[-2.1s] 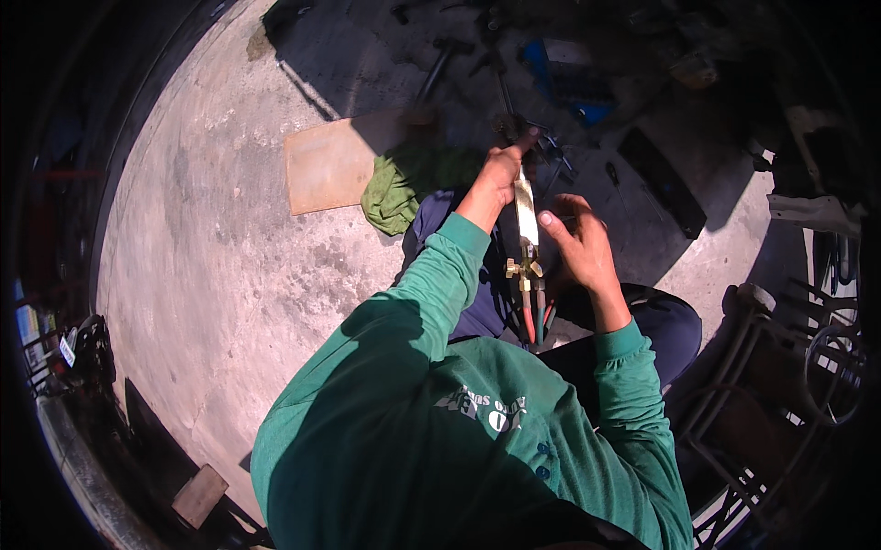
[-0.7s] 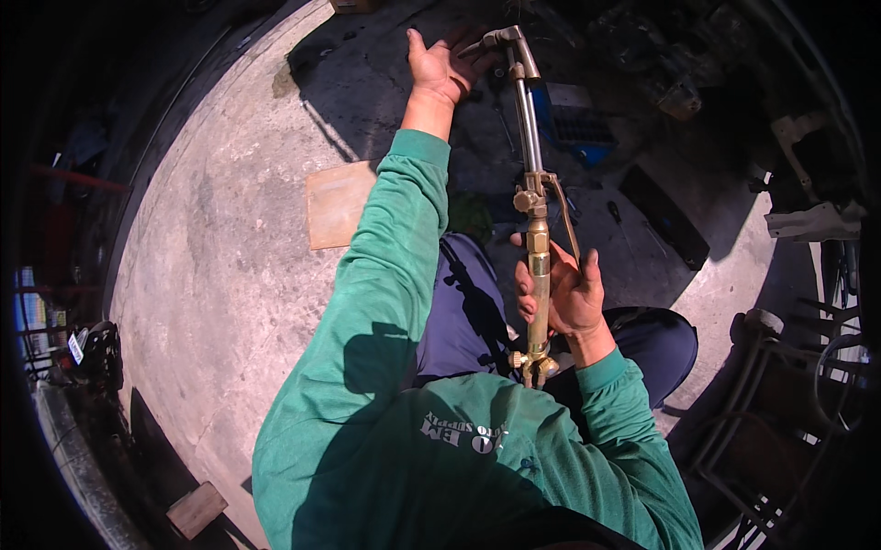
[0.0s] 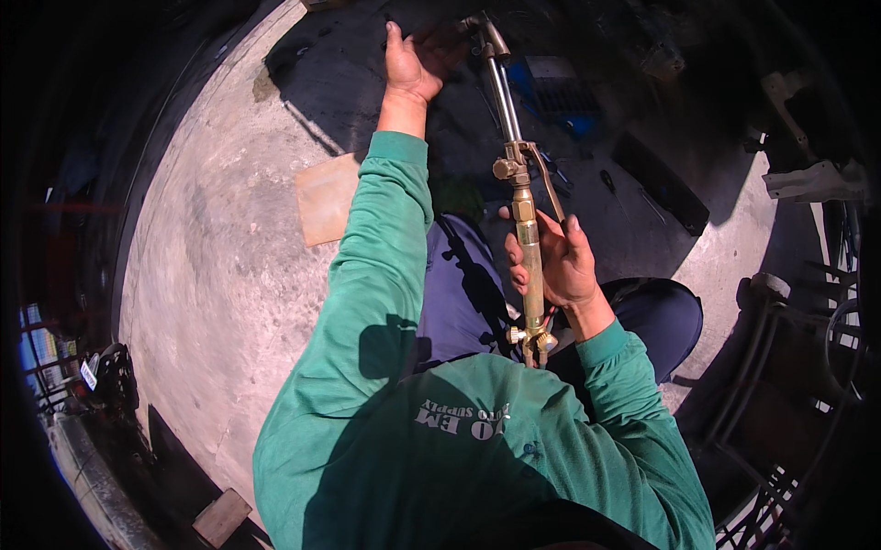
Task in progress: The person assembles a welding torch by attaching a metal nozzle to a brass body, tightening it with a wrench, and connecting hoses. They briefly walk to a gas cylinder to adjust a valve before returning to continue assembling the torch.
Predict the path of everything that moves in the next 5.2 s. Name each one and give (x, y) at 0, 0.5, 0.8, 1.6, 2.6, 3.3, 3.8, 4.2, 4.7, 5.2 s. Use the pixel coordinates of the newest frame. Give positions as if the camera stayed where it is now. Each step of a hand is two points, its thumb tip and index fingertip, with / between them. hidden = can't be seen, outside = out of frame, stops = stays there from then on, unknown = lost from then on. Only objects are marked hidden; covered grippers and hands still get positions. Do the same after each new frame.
brass cutting torch with hoses: (523, 203) (510, 199) (510, 203) (523, 211) (522, 227) (540, 198) (523, 184) (534, 190) (546, 191) (538, 194)
left hand: (384, 22)/(442, 16) (432, 43)/(452, 44) (431, 70)/(440, 58) (513, 159)/(495, 169) (517, 176)/(503, 186) (523, 226)/(510, 222) (466, 167)/(451, 166) (480, 75)/(462, 80) (453, 123)/(459, 134) (453, 128)/(473, 128)
right hand: (582, 209)/(503, 208) (570, 209)/(505, 215) (571, 205)/(503, 213) (568, 197)/(514, 206) (560, 204)/(509, 222) (582, 168)/(531, 186) (538, 167)/(518, 192) (549, 161)/(529, 189) (564, 169)/(541, 197) (553, 176)/(531, 201)

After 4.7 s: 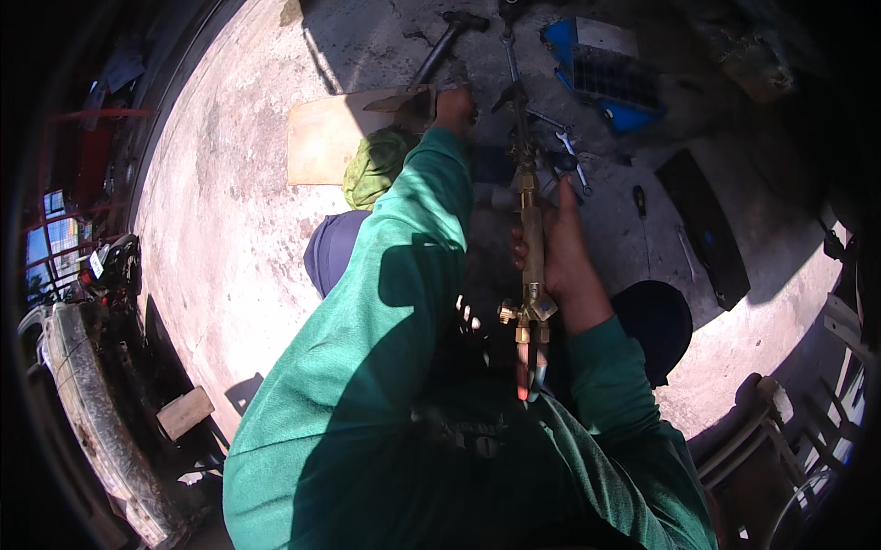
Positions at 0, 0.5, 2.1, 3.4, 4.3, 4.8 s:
brass cutting torch with hoses: (529, 201) (516, 203) (529, 194) (515, 179) (517, 181) (506, 191)
left hand: (464, 79)/(472, 93) (468, 85)/(497, 89) (532, 145)/(516, 162) (515, 143)/(495, 144) (510, 127)/(498, 135) (454, 91)/(480, 102)
right hand: (564, 179)/(521, 206) (542, 184)/(505, 208) (570, 179)/(521, 203) (554, 161)/(505, 193) (557, 166)/(505, 197) (545, 169)/(497, 197)

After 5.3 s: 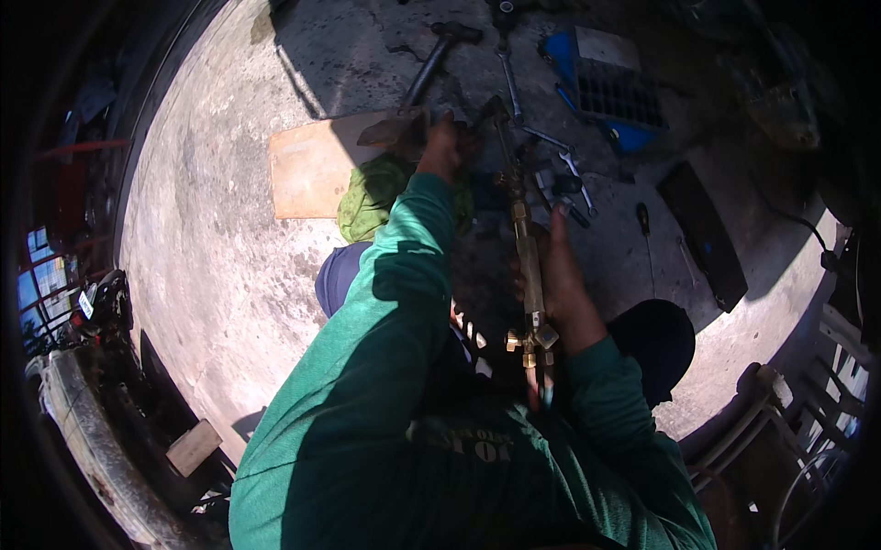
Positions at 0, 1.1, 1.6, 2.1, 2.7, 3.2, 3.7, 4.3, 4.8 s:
brass cutting torch with hoses: (522, 227) (520, 217) (517, 217) (518, 212) (519, 203) (517, 205) (514, 205) (502, 205) (478, 190)
left hand: (447, 111)/(462, 122) (518, 177)/(497, 181) (509, 175)/(488, 175) (517, 169)/(488, 178) (518, 152)/(498, 143) (510, 141)/(489, 139) (511, 139)/(488, 142) (504, 151)/(479, 152) (492, 155)/(462, 156)
right hand: (561, 206)/(513, 235) (556, 197)/(513, 233) (551, 197)/(507, 227) (554, 195)/(513, 232) (571, 189)/(510, 216) (578, 194)/(502, 200) (572, 194)/(502, 212) (550, 192)/(485, 207) (474, 205)/(471, 211)

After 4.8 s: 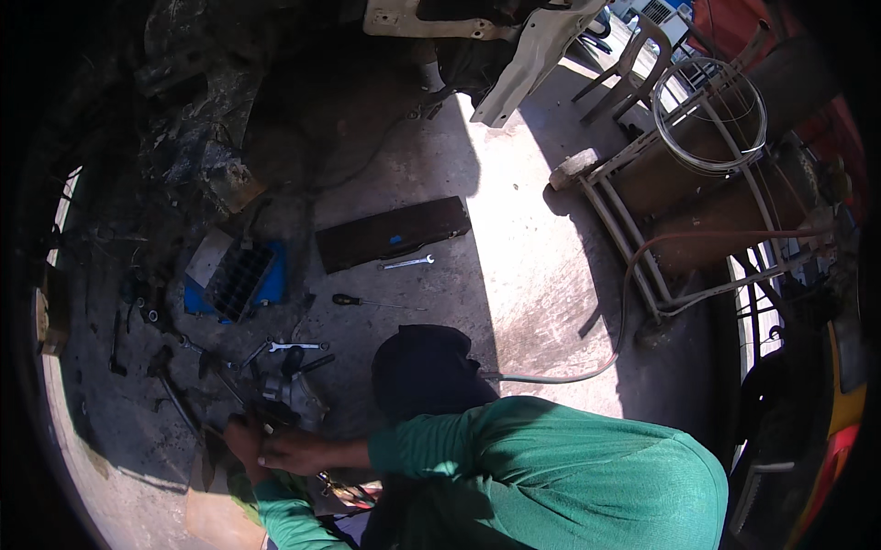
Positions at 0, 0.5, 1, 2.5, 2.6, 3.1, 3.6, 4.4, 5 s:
brass cutting torch with hoses: (268, 437) (280, 439) (292, 441) stops
left hand: (252, 406)/(247, 425) (283, 403)/(268, 422) (306, 497)/(280, 467) (683, 198)/(664, 202) (684, 196)/(668, 201) (673, 139)/(655, 140) (679, 130)/(655, 128) (680, 129)/(649, 124) (763, 132)/(747, 126)
right hand: (261, 462)/(271, 460) (353, 493)/(356, 479) (679, 494)/(663, 483) unknown

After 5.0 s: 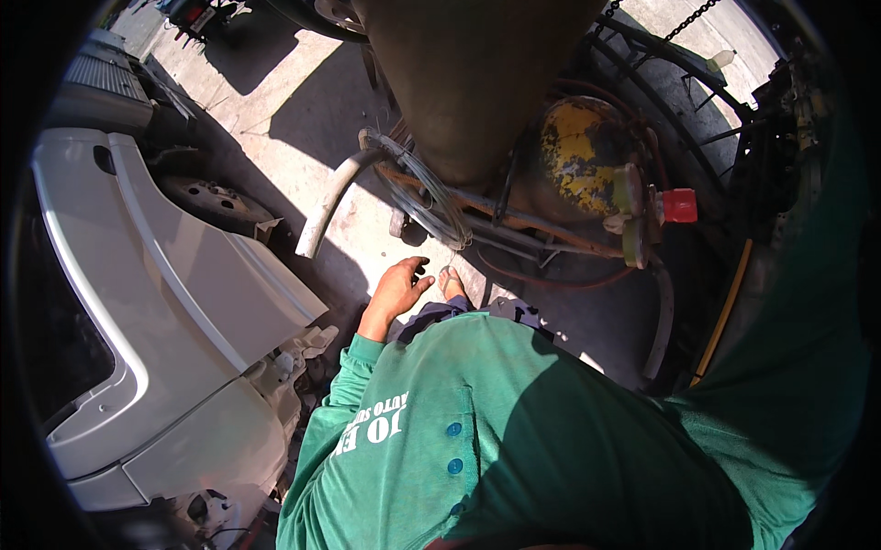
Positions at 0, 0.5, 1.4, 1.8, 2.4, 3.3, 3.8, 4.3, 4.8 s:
left hand: (432, 280)/(425, 261) (479, 254)/(476, 238) (422, 360)/(419, 366) (478, 378)/(481, 384) (472, 422)/(472, 421) (437, 438)/(439, 435) (429, 450)/(432, 445) stops
right hand: (528, 0)/(542, 6) (542, 3)/(556, 10) outside (344, 11)/(363, 3) (312, 94)/(331, 77) (409, 434)/(409, 424) (409, 423)/(416, 417) (413, 427)/(419, 426) (401, 430)/(398, 424)

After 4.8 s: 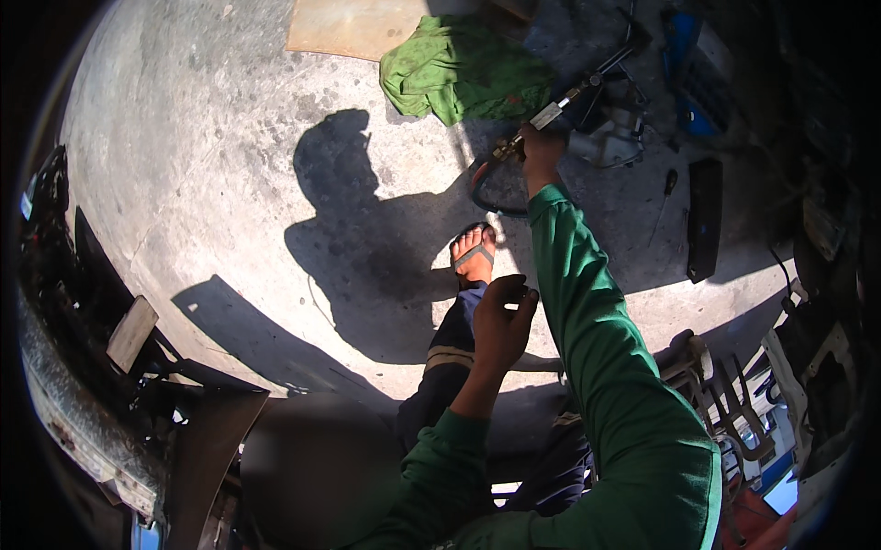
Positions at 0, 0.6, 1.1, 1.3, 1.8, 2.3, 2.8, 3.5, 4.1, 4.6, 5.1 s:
brass cutting torch with hoses: (556, 107) (581, 144) (584, 314) (619, 329) (575, 292) (620, 277) (604, 295) (584, 372) (570, 385) (560, 373) (552, 366)
left hand: (534, 294)/(522, 280) (519, 294)/(511, 279) (604, 316)/(594, 298) (605, 347)/(613, 300) (461, 62)/(526, 37) (644, 303)/(596, 280) (635, 315)/(591, 298) (304, 256)/(386, 117) (255, 237)/(343, 130) (228, 243)/(288, 129) (230, 221)/(287, 118)
right hand: (520, 121)/(531, 120) (539, 206)/(545, 198) (557, 355)/(566, 328) (572, 341)/(574, 336) (555, 317)/(550, 288) (586, 316)/(589, 307) (581, 339)/(580, 327) (583, 398)/(570, 386) (647, 409)/(557, 392) (612, 414)/(536, 367) (600, 411)/(530, 357)

